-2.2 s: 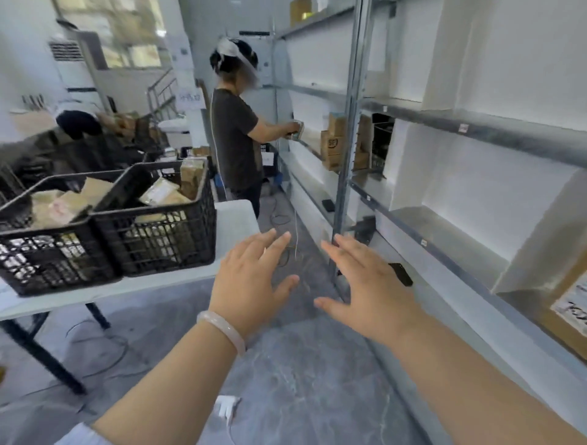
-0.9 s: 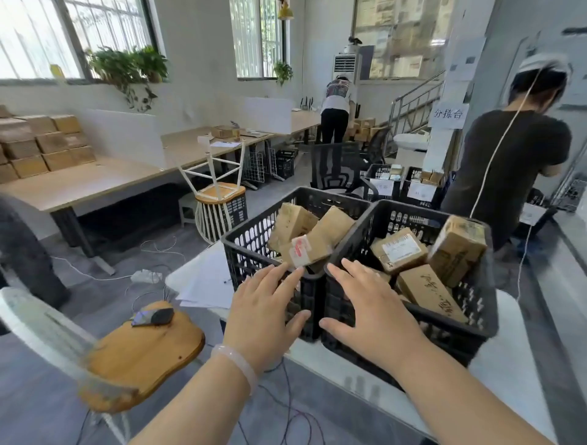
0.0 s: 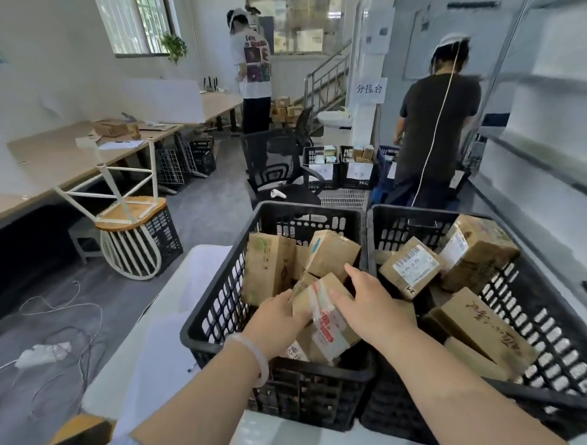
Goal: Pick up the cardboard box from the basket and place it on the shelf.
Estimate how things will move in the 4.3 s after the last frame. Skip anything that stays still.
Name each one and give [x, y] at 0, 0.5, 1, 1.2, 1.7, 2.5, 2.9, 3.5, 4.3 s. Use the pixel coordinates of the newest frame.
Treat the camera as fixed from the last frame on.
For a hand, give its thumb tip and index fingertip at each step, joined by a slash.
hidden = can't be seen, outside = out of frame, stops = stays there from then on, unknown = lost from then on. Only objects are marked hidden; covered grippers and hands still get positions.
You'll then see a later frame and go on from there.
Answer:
cardboard box with white and red tape: [326, 317] [317, 271] [295, 226] [306, 233] [307, 233] [306, 262] [314, 250] [484, 326] hidden
left hand: [307, 307]/[303, 294] [306, 271]/[297, 262] [293, 227]/[285, 218] [285, 225]/[303, 227] [292, 244]/[283, 221] [289, 247]/[295, 206] [300, 245]/[305, 217] [455, 331]/[464, 281] unknown
right hand: [331, 284]/[346, 259] [328, 243]/[324, 239] [307, 221]/[318, 193] [316, 225]/[315, 229] [309, 245]/[338, 215] [322, 244]/[339, 206] [343, 226]/[387, 187] [531, 357]/outside unknown

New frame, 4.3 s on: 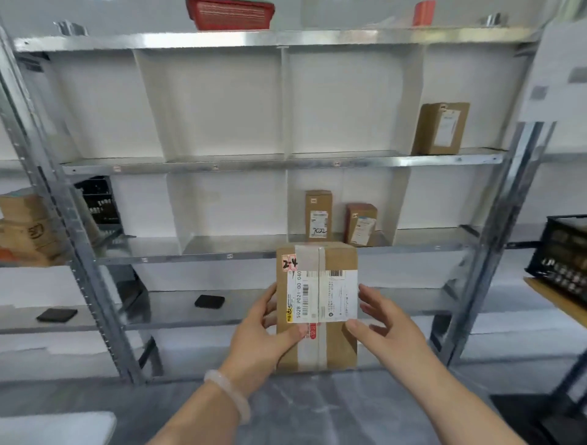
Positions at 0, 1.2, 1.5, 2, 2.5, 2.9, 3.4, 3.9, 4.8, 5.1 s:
cardboard box with white and red tape: [316, 306] [413, 228] [425, 223] [435, 213] [416, 218] [412, 221] [416, 220] [416, 220] hidden hidden
left hand: [308, 330]/[283, 285] [407, 234]/[398, 215] [420, 230]/[410, 213] [433, 222]/[422, 207] [414, 230]/[406, 215] [410, 233]/[403, 222] [415, 238]/[404, 226] [385, 243]/[371, 233] outside outside
right hand: [346, 322]/[358, 283] [426, 238]/[444, 223] [435, 230]/[448, 213] [458, 221]/[461, 212] [441, 228]/[440, 220] [436, 231]/[435, 221] [434, 236]/[432, 228] [398, 243]/[387, 223] outside/[175, 414] outside

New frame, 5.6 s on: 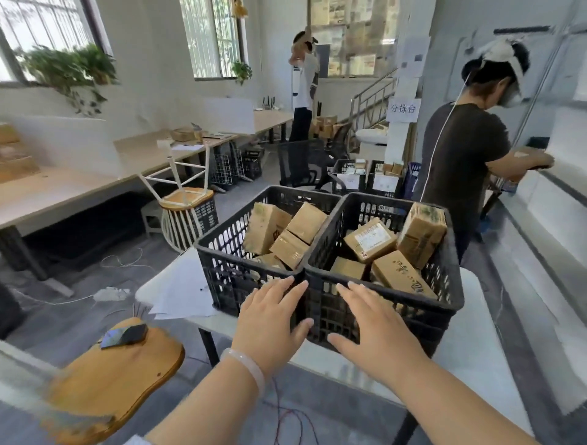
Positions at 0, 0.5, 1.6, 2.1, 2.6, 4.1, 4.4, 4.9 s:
cardboard box with blue and white label: [307, 222] [307, 222] [307, 218] [299, 220] [300, 198] [282, 213] [282, 207] [338, 226]
left hand: [312, 316]/[305, 275] [248, 253]/[252, 228] [299, 214]/[298, 201] [297, 209]/[297, 207] [292, 185]/[290, 199] [281, 201]/[294, 194] [275, 192]/[284, 185] [312, 220]/[339, 198]
right hand: [327, 326]/[338, 275] [253, 259]/[274, 227] [311, 213]/[326, 203] [303, 211]/[311, 204] [304, 192]/[302, 182] [292, 191]/[299, 167] [291, 187]/[327, 183] [332, 215]/[357, 211]

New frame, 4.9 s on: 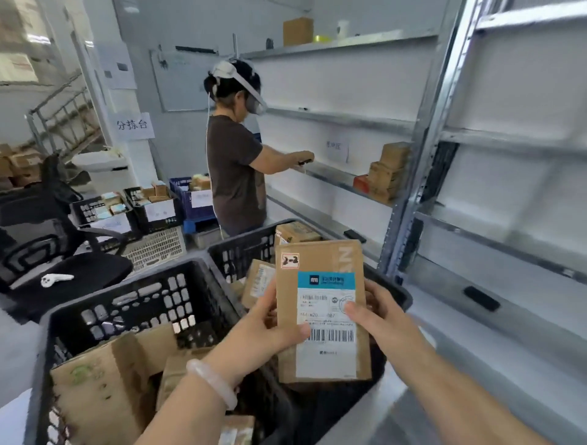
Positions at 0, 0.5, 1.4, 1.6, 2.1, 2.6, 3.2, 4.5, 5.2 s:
cardboard box with blue and white label: [323, 310] [550, 327] outside outside outside outside [555, 231] [540, 239] [540, 239]
left hand: [313, 331]/[290, 274] [573, 356]/[517, 287] outside outside outside outside/[577, 219] [547, 237]/[548, 220] [529, 253]/[516, 237] [512, 255]/[480, 243]
right hand: [343, 308]/[350, 281] outside outside outside outside outside [572, 229]/[578, 226] [561, 260]/[565, 253] [521, 254]/[502, 226]

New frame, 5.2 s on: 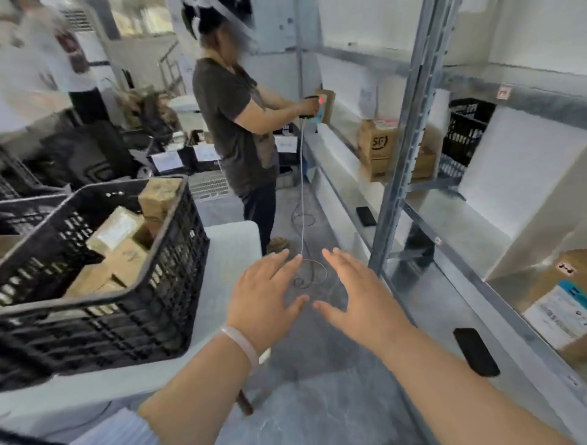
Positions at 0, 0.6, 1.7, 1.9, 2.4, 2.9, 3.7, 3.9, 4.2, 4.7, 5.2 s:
cardboard box with black-printed tape: [161, 204] [161, 204] [158, 197] [159, 198] [156, 200] [119, 178] [100, 208] [109, 204] [146, 192] [345, 341] hidden
left hand: [306, 297]/[296, 262] [109, 274]/[100, 245] [145, 206]/[141, 192] [143, 205]/[138, 190] [141, 205]/[145, 192] [86, 168]/[106, 162] [69, 206]/[100, 192] [85, 203]/[110, 189] [106, 188]/[138, 167] [281, 341]/[322, 275] unknown
right hand: [312, 302]/[323, 246] [109, 272]/[116, 228] [161, 202]/[172, 182] [161, 201]/[175, 182] [149, 208]/[163, 190] [109, 180]/[146, 152] [93, 176]/[134, 159] [89, 169]/[151, 156] [133, 191]/[170, 167] [350, 384]/[425, 368] unknown

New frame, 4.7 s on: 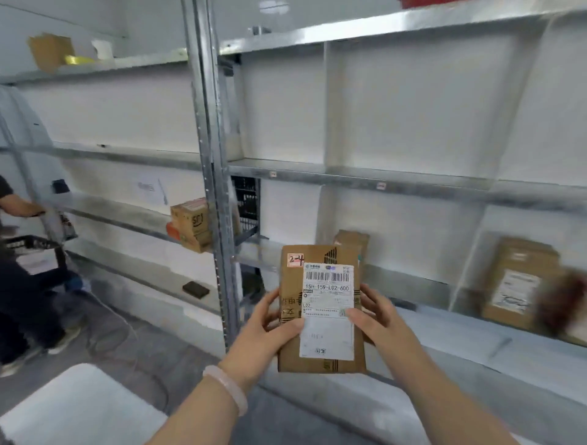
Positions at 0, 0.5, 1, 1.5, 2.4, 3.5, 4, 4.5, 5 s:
cardboard box with black-printed tape: [321, 308] [557, 332] outside outside outside outside outside outside outside
left hand: [308, 323]/[287, 289] [514, 343]/[493, 303] outside outside outside outside outside outside outside
right hand: [344, 311]/[355, 283] [580, 352]/outside outside outside outside outside outside outside outside

